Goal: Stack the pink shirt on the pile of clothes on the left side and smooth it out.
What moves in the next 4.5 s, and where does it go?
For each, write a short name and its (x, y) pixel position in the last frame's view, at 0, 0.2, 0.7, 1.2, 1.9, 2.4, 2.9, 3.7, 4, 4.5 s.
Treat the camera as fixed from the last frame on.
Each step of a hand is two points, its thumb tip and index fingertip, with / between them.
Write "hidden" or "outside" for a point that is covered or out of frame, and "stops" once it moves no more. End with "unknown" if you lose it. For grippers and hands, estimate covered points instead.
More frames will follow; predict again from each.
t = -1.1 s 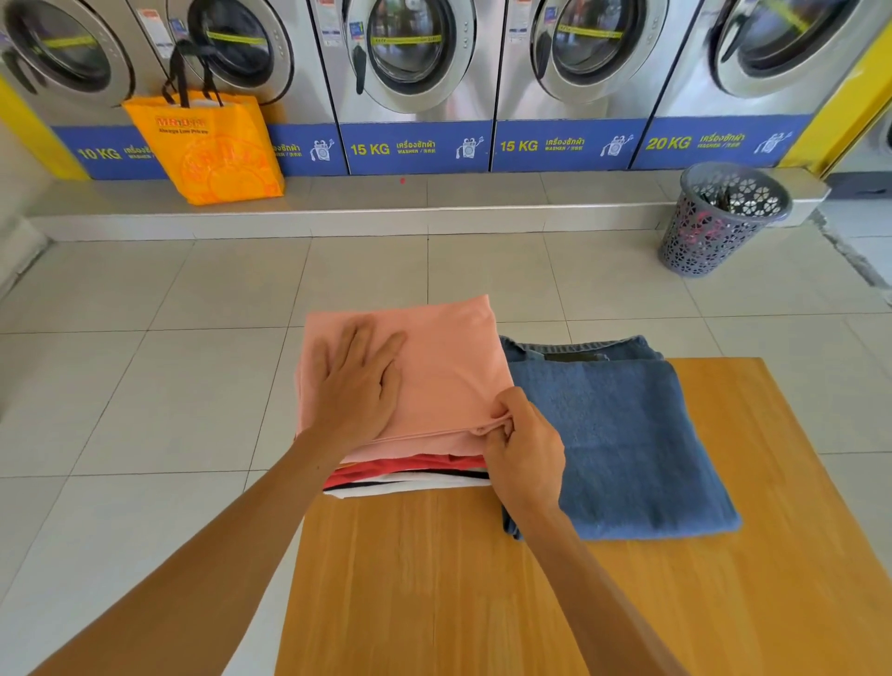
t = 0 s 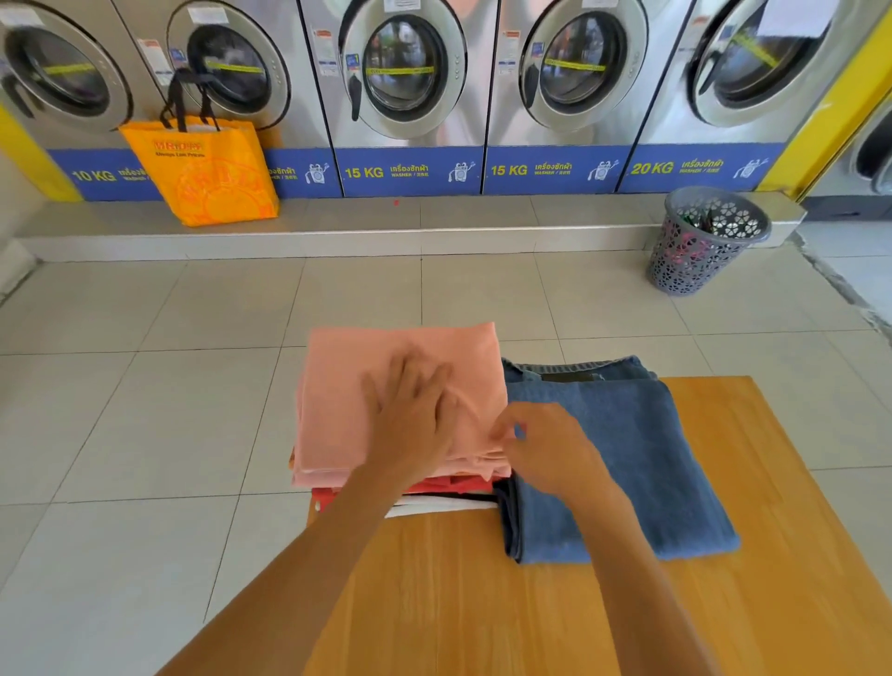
left hand: (445, 391)/(445, 359) (446, 399)/(433, 362) (349, 365)/(335, 343) (367, 361)/(366, 340) (323, 365)/(323, 373) (329, 342)/(329, 352) (308, 390)/(296, 443) (437, 389)/(433, 368) stops
right hand: (513, 441)/(491, 438) (452, 360)/(438, 345) (436, 370)/(452, 341) (435, 371)/(456, 343) (461, 370)/(465, 343) (397, 384)/(416, 347) (394, 385)/(417, 348) (478, 458)/(487, 426) (485, 455)/(483, 437) (496, 453)/(510, 449)

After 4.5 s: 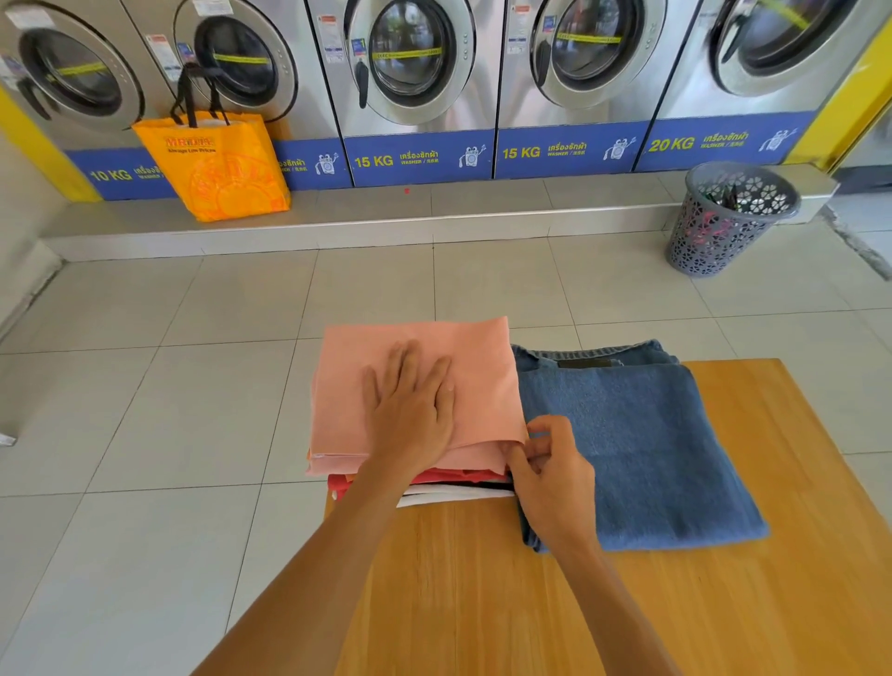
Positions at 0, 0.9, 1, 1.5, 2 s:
left hand: (445, 380)/(443, 352) (427, 373)/(421, 342) (425, 376)/(415, 341) (402, 365)/(390, 336) (380, 359)/(372, 328)
right hand: (511, 441)/(525, 437) (541, 383)/(558, 410) (509, 321)/(535, 360) (483, 316)/(478, 304) (445, 363)/(457, 332)

